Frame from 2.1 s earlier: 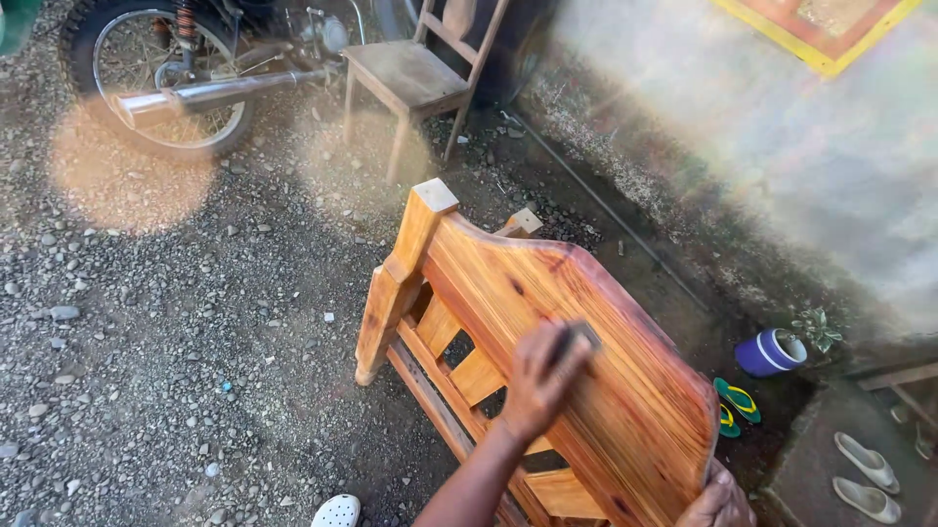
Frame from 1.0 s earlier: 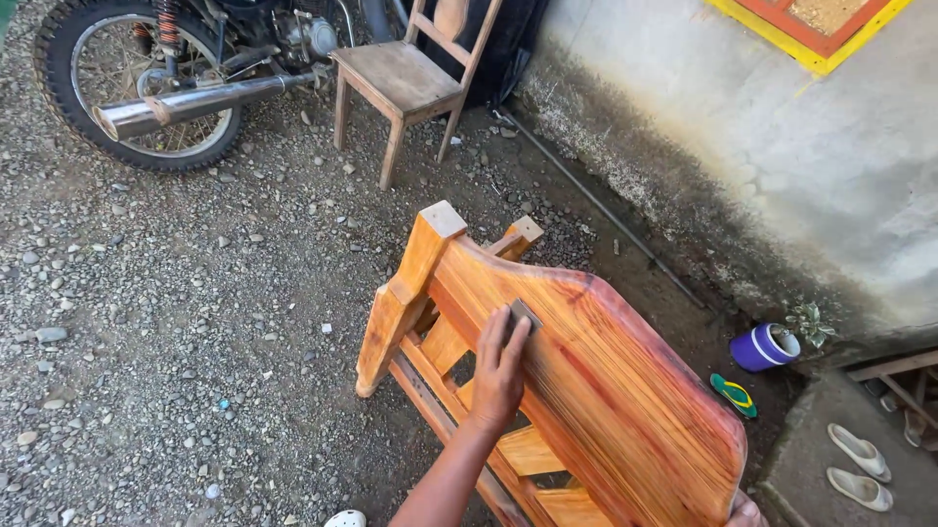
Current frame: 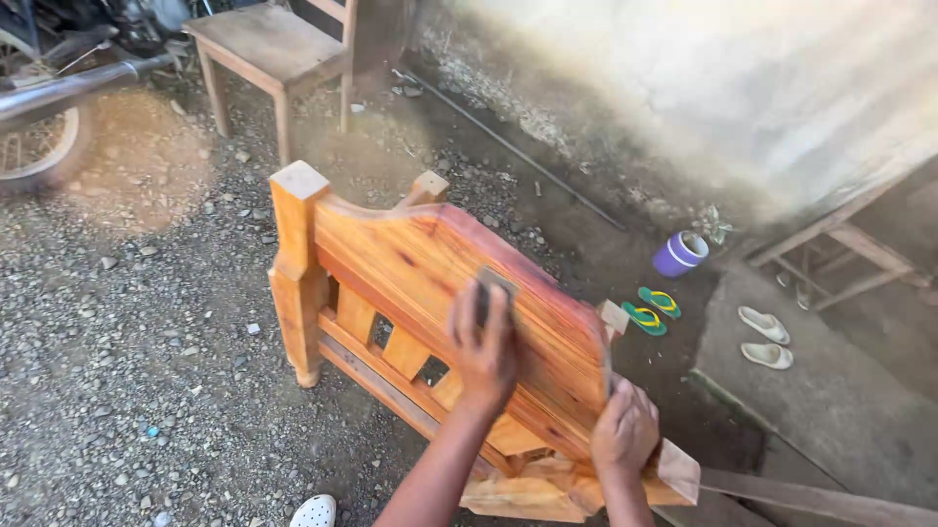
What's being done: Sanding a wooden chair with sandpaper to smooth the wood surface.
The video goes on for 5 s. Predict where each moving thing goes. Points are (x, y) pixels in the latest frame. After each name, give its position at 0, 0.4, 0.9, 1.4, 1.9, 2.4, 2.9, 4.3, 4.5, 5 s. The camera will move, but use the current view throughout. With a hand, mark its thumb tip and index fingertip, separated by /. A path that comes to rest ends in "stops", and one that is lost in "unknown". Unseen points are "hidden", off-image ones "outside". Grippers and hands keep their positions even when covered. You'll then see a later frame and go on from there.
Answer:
folded dark gray sandpaper: (491, 293) (537, 310) (585, 372) (585, 401) (538, 358) (522, 322) (511, 316) (512, 312) (505, 321) (512, 287)
left hand: (493, 316)/(488, 288) (562, 364)/(544, 320) (588, 426)/(586, 378) (582, 448)/(581, 401) (581, 406)/(538, 361) (571, 376)/(531, 329) (536, 368)/(513, 322) (503, 339)/(512, 320) (495, 345)/(506, 329) (493, 295)/(507, 289)
right hand: (623, 387)/(614, 377) (676, 407)/(672, 381) (679, 427)/(670, 413) (677, 427)/(667, 410) (672, 425)/(663, 411) (675, 432)/(666, 417) (683, 437)/(675, 423) outside/(694, 523) outside outside/(665, 522)

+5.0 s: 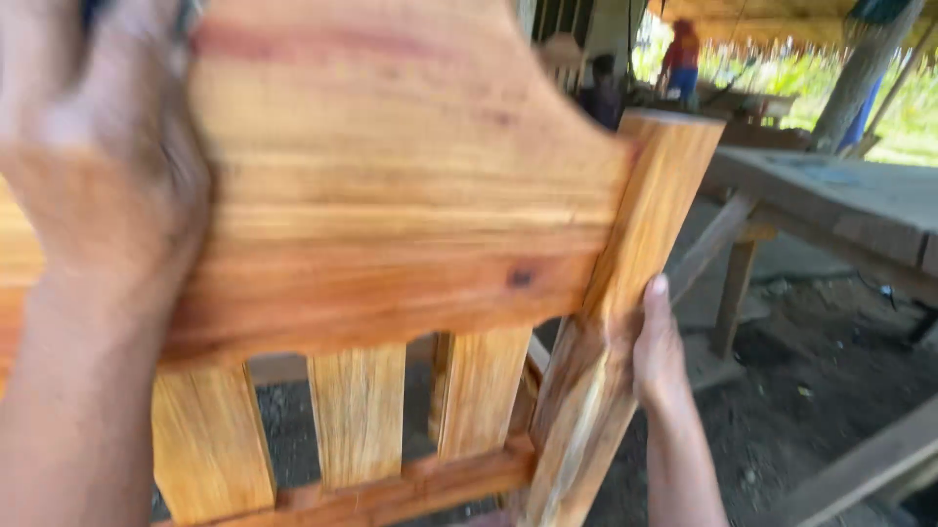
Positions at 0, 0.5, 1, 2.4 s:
folded dark gray sandpaper: (132, 15) (340, 14) (581, 205) (474, 195)
left hand: (115, 81)/(133, 46) (309, 92)/(349, 29) (526, 257)/(577, 202) (496, 298)/(467, 206)
right hand: (664, 277)/(627, 272) (653, 274)/(595, 291) (648, 271)/(596, 291) (635, 276)/(584, 296)

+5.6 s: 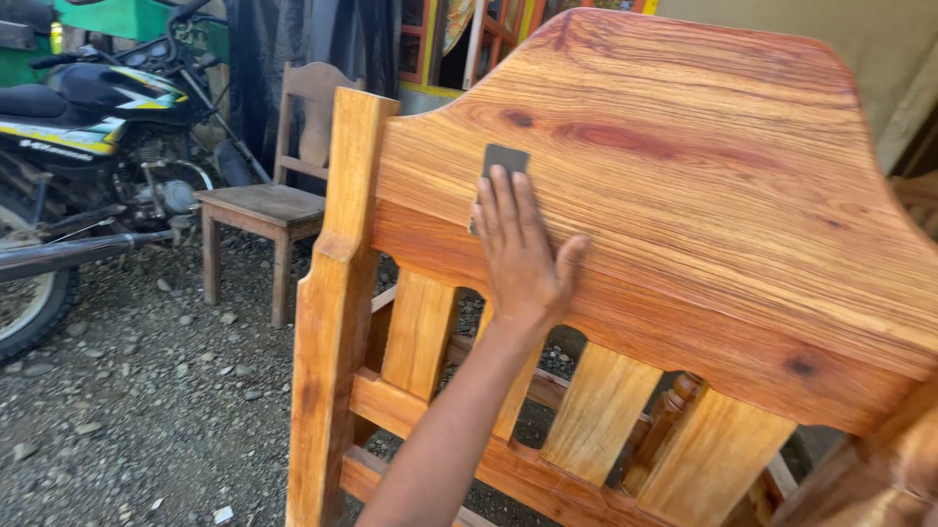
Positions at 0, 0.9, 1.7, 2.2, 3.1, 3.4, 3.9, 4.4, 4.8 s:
folded dark gray sandpaper: (503, 171) outside (910, 351) outside (466, 180) (407, 218) (388, 231) (396, 235) (501, 272)
left hand: (581, 234)/(511, 175) (929, 420)/outside (882, 459)/outside (933, 408)/outside (486, 229)/(474, 184) (416, 259)/(409, 222) (399, 264)/(388, 225) (413, 266)/(403, 231) (512, 307)/(509, 267)

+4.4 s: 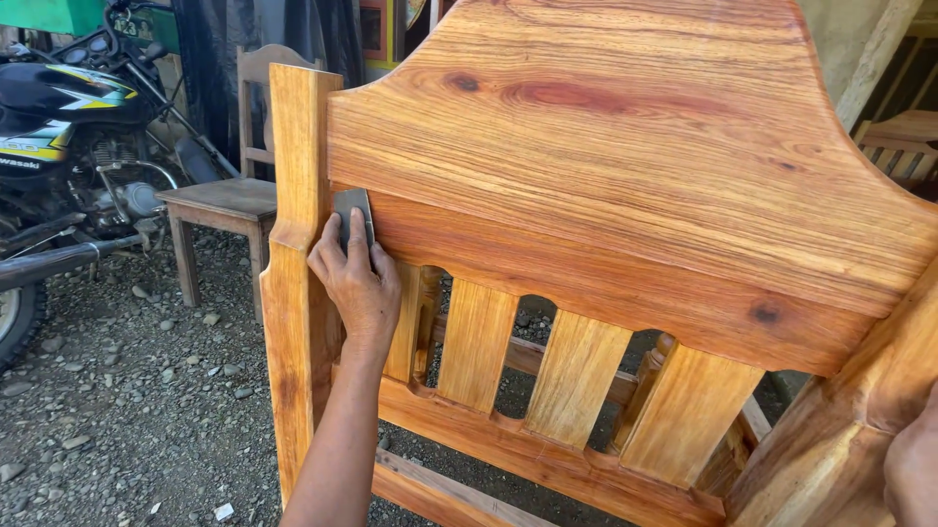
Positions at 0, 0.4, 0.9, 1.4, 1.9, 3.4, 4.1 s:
folded dark gray sandpaper: (352, 218) (461, 245) (631, 278) (814, 314) (692, 289) (712, 341) (550, 295)
left hand: (373, 248)/(357, 213) (476, 279)/(467, 239) (644, 320)/(648, 271) (816, 370)/(819, 311) (694, 334)/(706, 286) (700, 382)/(712, 339) (558, 332)/(558, 292)
right hand: (937, 339)/(878, 368) outside/(896, 405) outside/(896, 385) outside/(906, 370) outside/(909, 377) outside/(894, 380) outside/(897, 382)

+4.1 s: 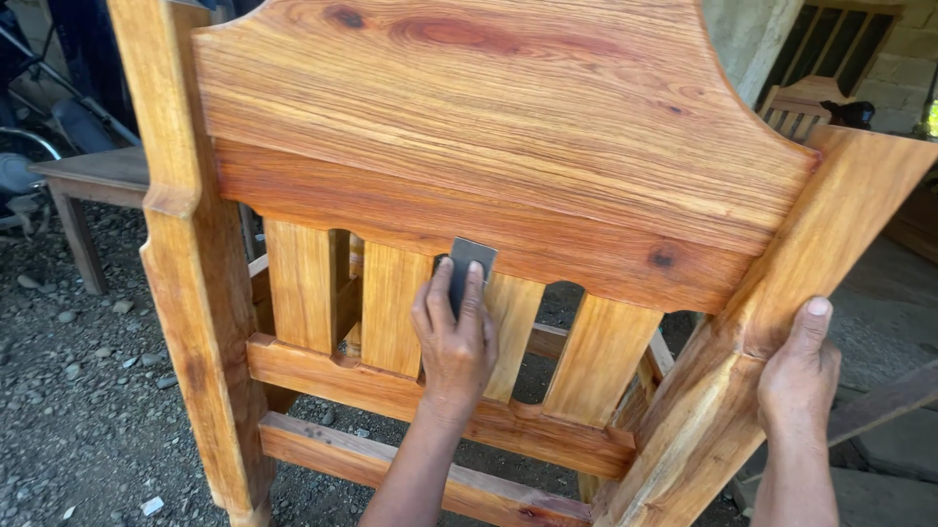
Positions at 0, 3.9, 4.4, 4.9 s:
folded dark gray sandpaper: (469, 269) (276, 240) (317, 250) (439, 272)
left hand: (479, 307)/(476, 266) (298, 269)/(272, 225) (332, 283)/(310, 240) (452, 304)/(442, 263)

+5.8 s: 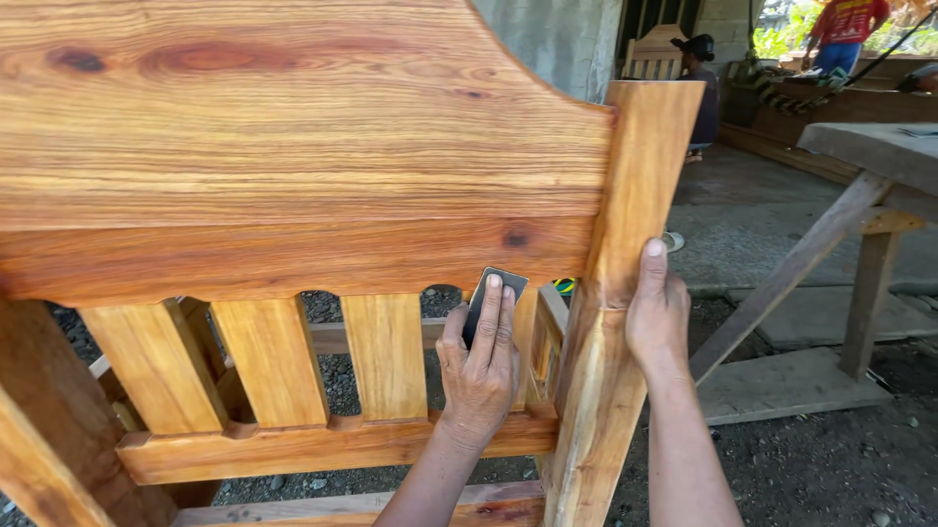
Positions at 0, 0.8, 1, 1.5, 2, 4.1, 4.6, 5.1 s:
folded dark gray sandpaper: (495, 300) (502, 289) (545, 278) (518, 283) (390, 282) (25, 355) (166, 413) (176, 422)
left hand: (496, 334)/(502, 292) (493, 322)/(514, 282) (536, 313)/(556, 274) (510, 316)/(532, 281) (399, 312)/(407, 274) (90, 379)/(26, 339) (197, 443)/(168, 404) (212, 442)/(175, 414)

